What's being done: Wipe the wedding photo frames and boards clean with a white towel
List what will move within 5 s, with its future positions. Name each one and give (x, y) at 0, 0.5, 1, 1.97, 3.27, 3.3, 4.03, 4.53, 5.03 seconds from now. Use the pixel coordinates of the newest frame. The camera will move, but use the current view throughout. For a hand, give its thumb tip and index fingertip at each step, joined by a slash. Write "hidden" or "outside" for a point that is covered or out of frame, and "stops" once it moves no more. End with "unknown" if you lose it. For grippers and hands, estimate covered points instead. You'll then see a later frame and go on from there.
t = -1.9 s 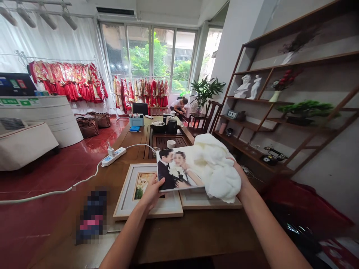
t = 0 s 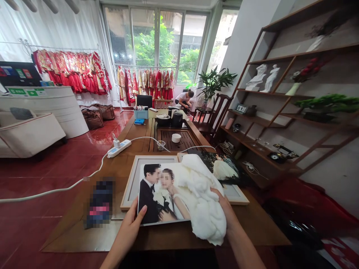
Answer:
white towel: (202, 197) (201, 197) (200, 196) (224, 190) (177, 189) (175, 189) (192, 187) (161, 186) (168, 214)
left hand: (146, 205)/(144, 195) (147, 202)/(147, 193) (141, 197)/(143, 189) unknown
right hand: (209, 189)/(206, 185) (206, 186)/(204, 185) (206, 186)/(205, 185) (229, 200)/(232, 191) (167, 199)/(162, 176) (165, 200)/(160, 177) (183, 179)/(180, 166) (149, 183)/(146, 166) (154, 224)/(148, 196)

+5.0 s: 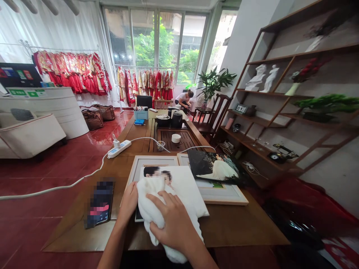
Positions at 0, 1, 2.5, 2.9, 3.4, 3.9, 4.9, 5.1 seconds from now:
white towel: (166, 214) (187, 206) (176, 201) (202, 197) (176, 210) (210, 207) (176, 213) (194, 200)
left hand: (139, 184)/(143, 187) (142, 183)/(142, 186) (150, 186)/(144, 189) (150, 186)/(144, 189) (149, 187)/(144, 188) (148, 187)/(144, 189) (137, 183)/(143, 191) (137, 183)/(142, 192)
right hand: (153, 224)/(147, 197) (178, 204)/(171, 184) (167, 201)/(161, 181) (193, 189)/(188, 174) (166, 214)/(158, 190) (200, 200)/(194, 182) (163, 212)/(158, 192) (181, 188)/(179, 174)

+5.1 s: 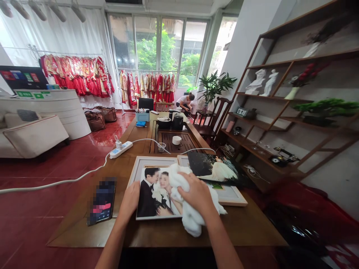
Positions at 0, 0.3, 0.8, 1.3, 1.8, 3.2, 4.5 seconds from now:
white towel: (193, 198) (188, 191) (164, 192) (192, 197) (174, 207) (207, 209) (193, 198)
right hand: (181, 187)/(179, 174) (177, 181)/(176, 170) (152, 186)/(152, 172) (182, 187)/(180, 174) (163, 206)/(158, 186) (195, 196)/(192, 181) (184, 186)/(183, 173)

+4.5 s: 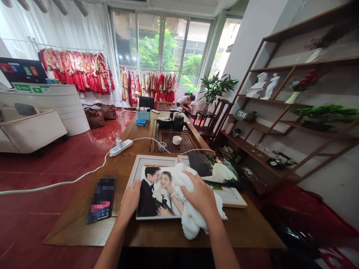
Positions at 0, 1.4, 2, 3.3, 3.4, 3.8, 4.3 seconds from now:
white towel: (195, 200) (195, 201) (179, 205) (230, 215) (229, 215) (232, 218) (233, 220)
left hand: (140, 181)/(145, 188) (140, 181)/(145, 188) (140, 181)/(145, 186) (147, 183)/(144, 187) (157, 188)/(150, 183) (203, 219)/(204, 198) (200, 208)/(205, 196)
right hand: (186, 187)/(185, 174) (183, 188)/(184, 175) (171, 195)/(169, 179) (240, 204)/(237, 200) (240, 204)/(236, 200) (245, 208)/(239, 204) (242, 208)/(238, 204)

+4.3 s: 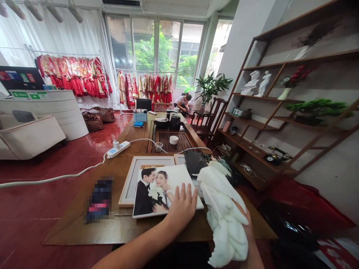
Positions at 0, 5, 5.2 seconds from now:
white towel: (223, 211) (181, 188) (183, 186)
left hand: (193, 202)/(197, 191) (137, 177)/(139, 182) (137, 177)/(138, 184)
right hand: (231, 200)/(228, 196) (186, 168)/(184, 170) unknown

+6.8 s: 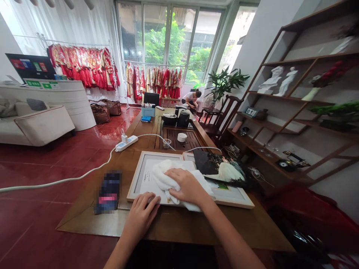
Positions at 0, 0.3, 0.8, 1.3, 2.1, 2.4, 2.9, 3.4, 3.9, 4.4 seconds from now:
white towel: (178, 184) (169, 182) (169, 182) (186, 179) (195, 195) (203, 181) (199, 188) (205, 201) (198, 188) (182, 183)
left hand: (156, 207)/(160, 200) (156, 206)/(160, 200) (155, 207)/(160, 201) (157, 207)/(160, 201) (163, 190)/(166, 182) stops
right hand: (171, 191)/(164, 176) (160, 188)/(153, 176) (158, 185)/(152, 173) (180, 171)/(174, 160) (187, 197)/(179, 183) (195, 174)/(192, 164) (190, 185)/(185, 173) (193, 200)/(186, 186) (185, 180)/(183, 168) (168, 180)/(166, 170)

